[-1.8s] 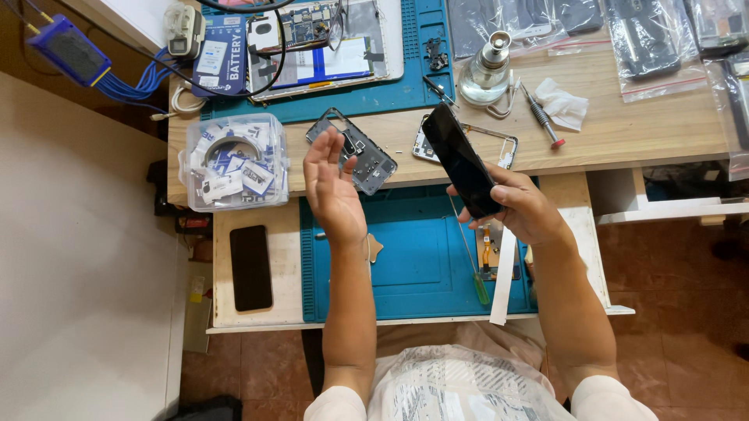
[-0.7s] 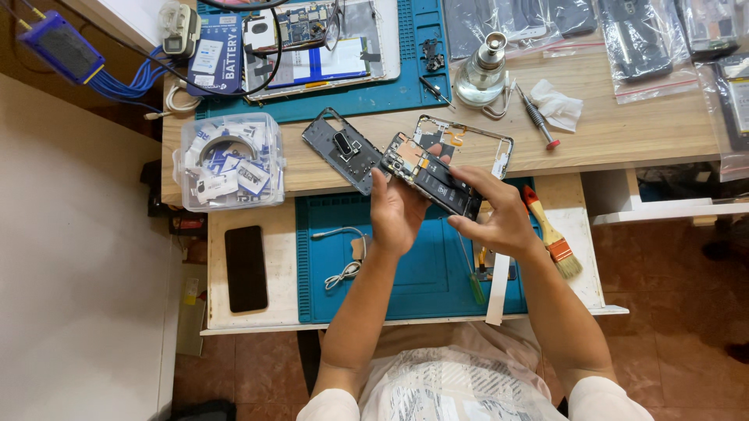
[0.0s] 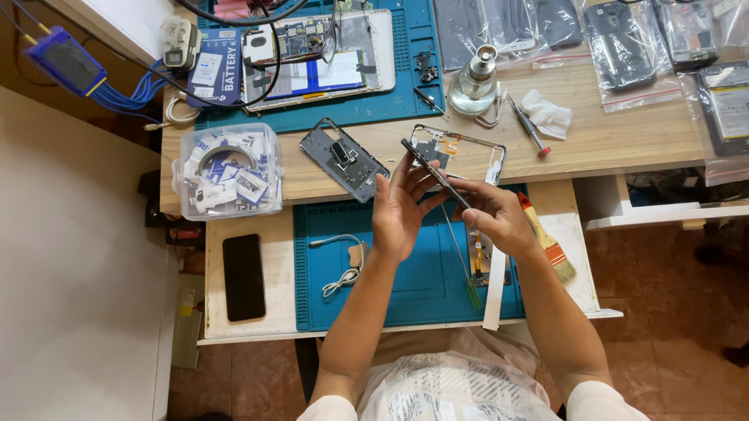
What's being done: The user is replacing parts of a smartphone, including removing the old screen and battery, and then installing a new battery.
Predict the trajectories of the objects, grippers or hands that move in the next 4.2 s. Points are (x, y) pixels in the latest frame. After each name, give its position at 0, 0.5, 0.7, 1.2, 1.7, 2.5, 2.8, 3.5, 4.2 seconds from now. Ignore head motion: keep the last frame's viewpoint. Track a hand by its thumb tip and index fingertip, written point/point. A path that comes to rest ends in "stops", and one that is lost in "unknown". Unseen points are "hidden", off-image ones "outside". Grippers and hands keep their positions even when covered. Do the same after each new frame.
opened smartphone with exposed battery: (435, 174) (418, 182) (421, 195) (439, 209) stops
left hand: (378, 183)/(417, 155) (432, 196)/(424, 163) (430, 200)/(431, 173) (436, 209)/(445, 183) (428, 220)/(442, 185) (450, 215)/(452, 191) (451, 215)/(451, 190) (453, 220)/(453, 197) (439, 222)/(448, 196)
right hand: (464, 218)/(450, 186) (425, 231)/(441, 182) (445, 218)/(451, 185) (473, 200)/(468, 192) (470, 203)/(467, 197) (466, 204)/(461, 197) (464, 207)/(459, 198) (467, 211)/(467, 206) (475, 208)/(470, 202)

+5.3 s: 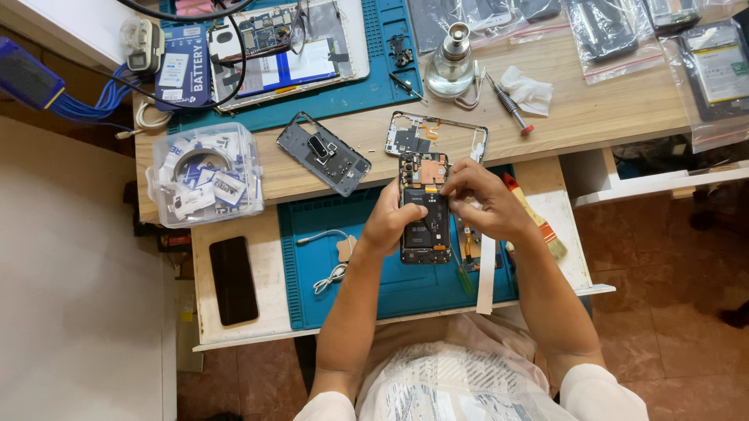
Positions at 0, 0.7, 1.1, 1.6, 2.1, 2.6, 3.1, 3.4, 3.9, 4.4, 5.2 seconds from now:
opened smartphone with exposed battery: (425, 207) (428, 201) (430, 203) (431, 204) (425, 201) (392, 185) (367, 176) (358, 175) (359, 174) (369, 178) (392, 181)
silver phone midframe: (437, 139) (437, 139) (437, 139) (437, 139) (437, 139) (437, 139) (435, 136) (442, 143) (447, 153) (442, 165) (433, 173)
left hand: (423, 214)/(432, 185) (431, 209)/(436, 174) (433, 215)/(439, 176) (432, 217)/(439, 180) (428, 205)/(433, 177) (401, 188)/(397, 156) (371, 180)/(361, 145) (362, 179)/(354, 145) (359, 178)/(354, 144) (368, 180)/(363, 149) (388, 181)/(404, 155)
right hand: (455, 208)/(444, 197) (452, 195)/(441, 185) (446, 196)/(439, 187) (447, 198)/(445, 193) (459, 200)/(461, 193) (494, 153)/(494, 144) (455, 173)/(457, 124) (461, 182)/(468, 128) (468, 190)/(474, 133) (469, 207)/(475, 142) (455, 214)/(460, 154)

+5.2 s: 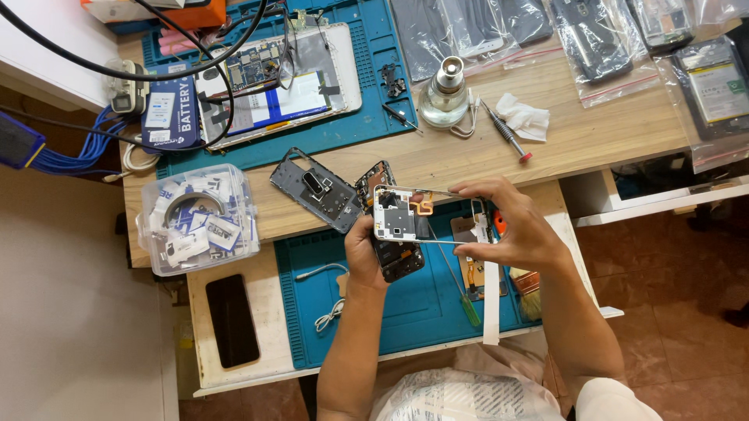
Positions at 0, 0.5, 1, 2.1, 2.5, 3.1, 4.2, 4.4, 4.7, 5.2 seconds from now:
opened smartphone with exposed battery: (390, 222) (386, 222) (375, 218) (304, 227) (351, 222) (372, 217) (352, 220) stops
silver phone midframe: (432, 216) (433, 214) (441, 198) (431, 172) stops
left hand: (385, 222)/(401, 194) (379, 221)/(391, 206) (371, 224)/(375, 206) (293, 230)/(294, 199) (350, 226)/(343, 193) (375, 221)/(360, 187) (352, 223)/(338, 190) stops
right hand: (457, 258)/(459, 196) (458, 257)/(461, 195) (464, 241)/(471, 187) (448, 208)/(448, 159) (454, 199)/(454, 168) (445, 229)/(435, 226) (424, 200)/(419, 192) stops

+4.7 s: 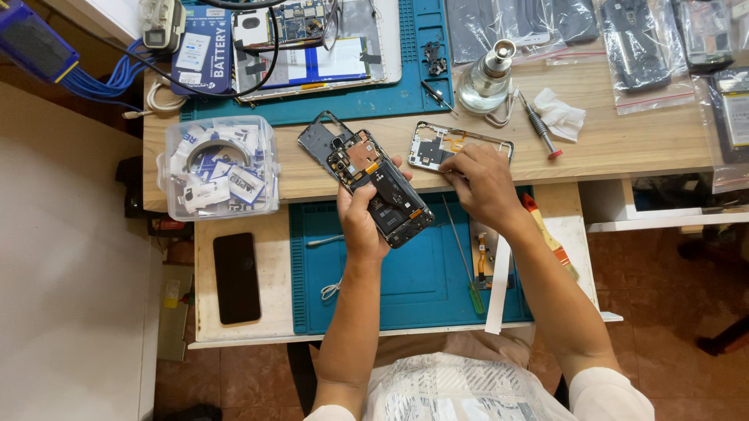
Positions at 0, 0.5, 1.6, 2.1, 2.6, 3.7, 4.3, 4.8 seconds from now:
opened smartphone with exposed battery: (380, 188) (380, 189) (370, 189) (361, 188) (327, 187) (335, 187) (380, 189) (422, 199)
silver phone midframe: (461, 151) (461, 151) (462, 152) (460, 162) (463, 167) (461, 166) (469, 154) (475, 152)
left hand: (381, 190)/(368, 158) (380, 192)/(369, 157) (369, 193)/(360, 159) (360, 192)/(350, 162) (321, 190)/(309, 164) (329, 190)/(315, 160) (381, 192)/(367, 158) (445, 215)/(428, 172)
right hand: (449, 180)/(445, 177) (448, 178)/(443, 172) (455, 172)/(451, 172) (447, 172)/(446, 174) (444, 162)/(450, 165) (453, 205)/(462, 160) (469, 195)/(466, 149) (465, 221)/(460, 185)

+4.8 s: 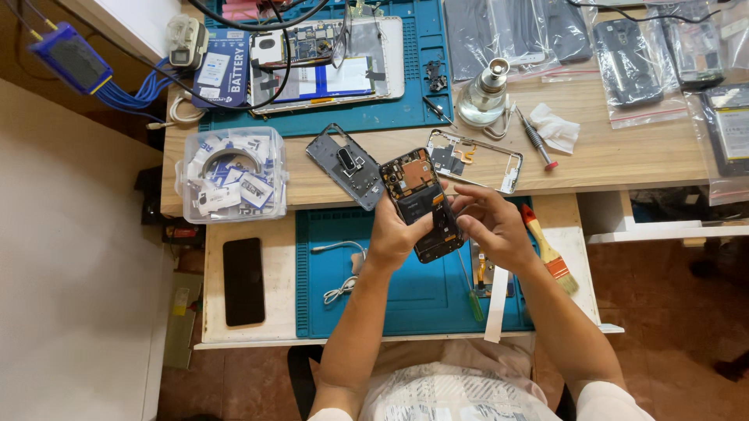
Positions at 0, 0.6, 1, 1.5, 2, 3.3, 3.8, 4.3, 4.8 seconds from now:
opened smartphone with exposed battery: (421, 205) (438, 214) (437, 219) (436, 217) (427, 203) (430, 199) (431, 201) (440, 200) (444, 205)
left hand: (444, 220)/(427, 179) (452, 234)/(448, 203) (450, 236)/(447, 208) (452, 228)/(452, 200) (429, 210)/(431, 177) (405, 208)/(419, 187) (416, 210)/(416, 183) (405, 206)/(416, 176) (452, 243)/(427, 189)
right hand: (463, 226)/(458, 193) (471, 216)/(462, 203) (464, 221)/(457, 207) (476, 216)/(473, 204) (470, 219)/(458, 208) (473, 220)/(464, 204) (475, 217)/(466, 203) (485, 205)/(473, 194) (484, 208)/(477, 192)

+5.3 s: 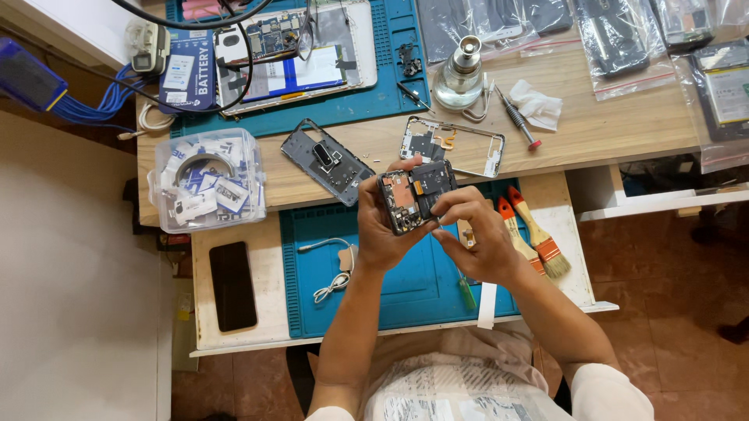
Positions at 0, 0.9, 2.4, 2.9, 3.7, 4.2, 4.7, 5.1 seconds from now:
opened smartphone with exposed battery: (418, 196) (411, 194) (437, 201) (441, 203) (435, 204) (433, 195) (447, 173) (445, 173)
left hand: (440, 228)/(399, 184) (433, 229)/(386, 180) (436, 228)/(448, 206) (440, 232)/(449, 212) (425, 229)/(436, 206) (441, 222)/(420, 173) (436, 206)/(433, 195) (433, 204)/(432, 204)
right hand: (437, 235)/(445, 230) (444, 220)/(432, 221) (457, 196)/(458, 187) (464, 196)/(461, 191) (463, 200)/(462, 197) (466, 185)/(464, 190) (483, 172)/(481, 178) (480, 176)/(479, 176)

